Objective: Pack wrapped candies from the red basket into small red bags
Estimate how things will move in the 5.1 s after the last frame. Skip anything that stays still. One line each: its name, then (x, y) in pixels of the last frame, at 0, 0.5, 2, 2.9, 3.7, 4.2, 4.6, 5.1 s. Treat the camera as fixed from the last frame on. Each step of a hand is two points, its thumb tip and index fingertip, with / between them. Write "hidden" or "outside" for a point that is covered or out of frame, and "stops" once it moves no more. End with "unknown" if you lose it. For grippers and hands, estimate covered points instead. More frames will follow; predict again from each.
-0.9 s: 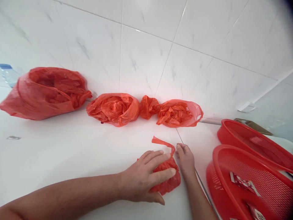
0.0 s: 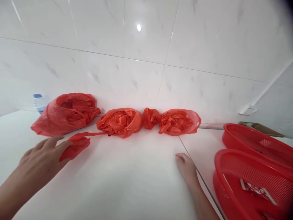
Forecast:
small red plastic bag: (107, 163) (71, 149) stops
small red plastic bag: (150, 118) (150, 118) (150, 118) (149, 120) (166, 142) (162, 148) (165, 153) (161, 148)
right hand: (178, 157)/(176, 157) (176, 157)/(173, 157) (171, 140)/(168, 147) (149, 130)/(150, 122) (206, 148)/(210, 137) (164, 156)/(174, 143) (183, 153)/(181, 152) (186, 154)/(185, 154)

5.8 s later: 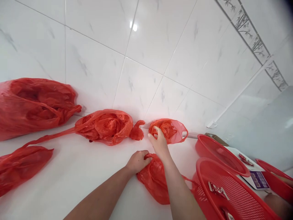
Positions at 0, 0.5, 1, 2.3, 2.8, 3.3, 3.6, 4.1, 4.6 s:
small red plastic bag: (154, 178) (157, 161) (161, 163) (172, 180) (166, 179) (159, 178) (151, 181) (148, 178) (150, 189)
left hand: (150, 158)/(149, 161) (147, 145)/(150, 147) (152, 148)/(152, 141) (158, 164)/(153, 151) (157, 156)/(153, 149) (148, 180)/(155, 177) (139, 182)/(149, 178) (140, 179)/(150, 168) unknown
right hand: (150, 134)/(154, 128) (161, 170)/(160, 163) unknown

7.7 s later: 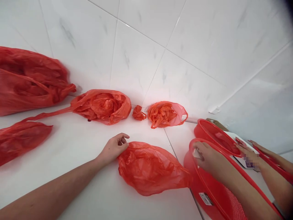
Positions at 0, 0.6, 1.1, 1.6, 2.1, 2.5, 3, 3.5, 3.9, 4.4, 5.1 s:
small red plastic bag: (150, 168) (144, 162) (140, 158) (143, 159) (143, 155) (148, 150) (153, 142) (168, 154) (155, 145) (153, 150) (152, 148)
red and white wrapped candies: hidden (146, 161) (146, 161) (146, 161) (146, 161) (150, 155) (158, 144) hidden hidden hidden hidden
left hand: (128, 143)/(129, 140) (128, 143)/(128, 140) (124, 136)/(123, 134) (126, 150)/(130, 139) (125, 145)/(128, 142) (127, 135)/(127, 129) (129, 121)/(131, 113) (133, 101)/(146, 90) (123, 106)/(125, 93) (154, 161)/(156, 143) (146, 131)/(146, 130)

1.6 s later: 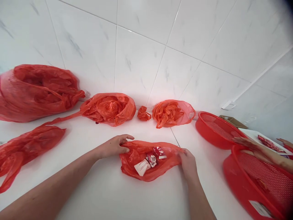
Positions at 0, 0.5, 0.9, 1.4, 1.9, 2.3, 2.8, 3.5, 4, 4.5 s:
small red plastic bag: (149, 159) (148, 156) (152, 150) (156, 141) (170, 153) (159, 145) (156, 150) (156, 148) (156, 153) (155, 153)
red and white wrapped candies: (150, 161) (150, 161) (153, 155) (158, 143) hidden hidden hidden hidden hidden hidden
left hand: (131, 150)/(134, 139) (129, 145)/(132, 142) (130, 135)/(130, 129) (130, 121)/(132, 113) (132, 101)/(144, 88) (121, 106)/(124, 94) (157, 161)/(159, 143) (150, 131)/(151, 130) (158, 142)/(155, 136) (154, 134)/(159, 139)
right hand: (178, 151)/(177, 152) (180, 146)/(177, 146) (183, 146)/(181, 149) (197, 127)/(195, 131) (234, 113)/(231, 116) (205, 133)/(203, 124) (166, 138)/(165, 127) (170, 131)/(161, 132) (159, 134)/(156, 140) (169, 135)/(155, 138)

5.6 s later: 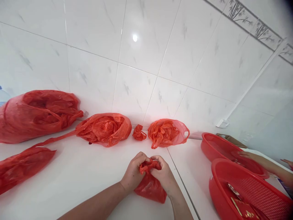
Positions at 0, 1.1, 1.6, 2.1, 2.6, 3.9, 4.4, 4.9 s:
small red plastic bag: (151, 183) (162, 172) (156, 179) (61, 177) (8, 180) (42, 163) stops
small red plastic bag: (139, 133) (139, 133) (139, 133) (139, 133) (139, 133) (151, 161) (156, 160) (147, 155)
left hand: (146, 168)/(151, 167) (148, 161)/(154, 160) (147, 180)/(156, 166) (46, 183)/(62, 162) (56, 175)/(59, 160) (145, 175)/(154, 161) (144, 165)/(143, 170) (147, 180)/(153, 177)
right hand: (152, 169)/(151, 160) (178, 162)/(179, 159) (160, 162)/(157, 160) (162, 161)/(161, 158) (159, 161)/(157, 159) (152, 162)/(152, 157) (168, 161)/(168, 161) (153, 166)/(159, 160)

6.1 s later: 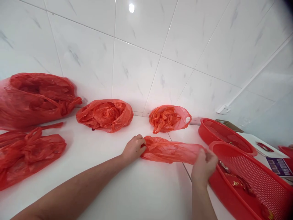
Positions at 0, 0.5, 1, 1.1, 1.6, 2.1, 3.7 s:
small red plastic bag: (169, 151) (165, 155) (162, 163) (158, 162) (160, 158) (164, 159) (158, 163)
left hand: (144, 146)/(145, 148) (139, 130)/(140, 135) (148, 153)/(153, 153) (143, 150)/(149, 147) (147, 140)/(142, 130) (153, 146)/(152, 139) (150, 140)/(148, 140)

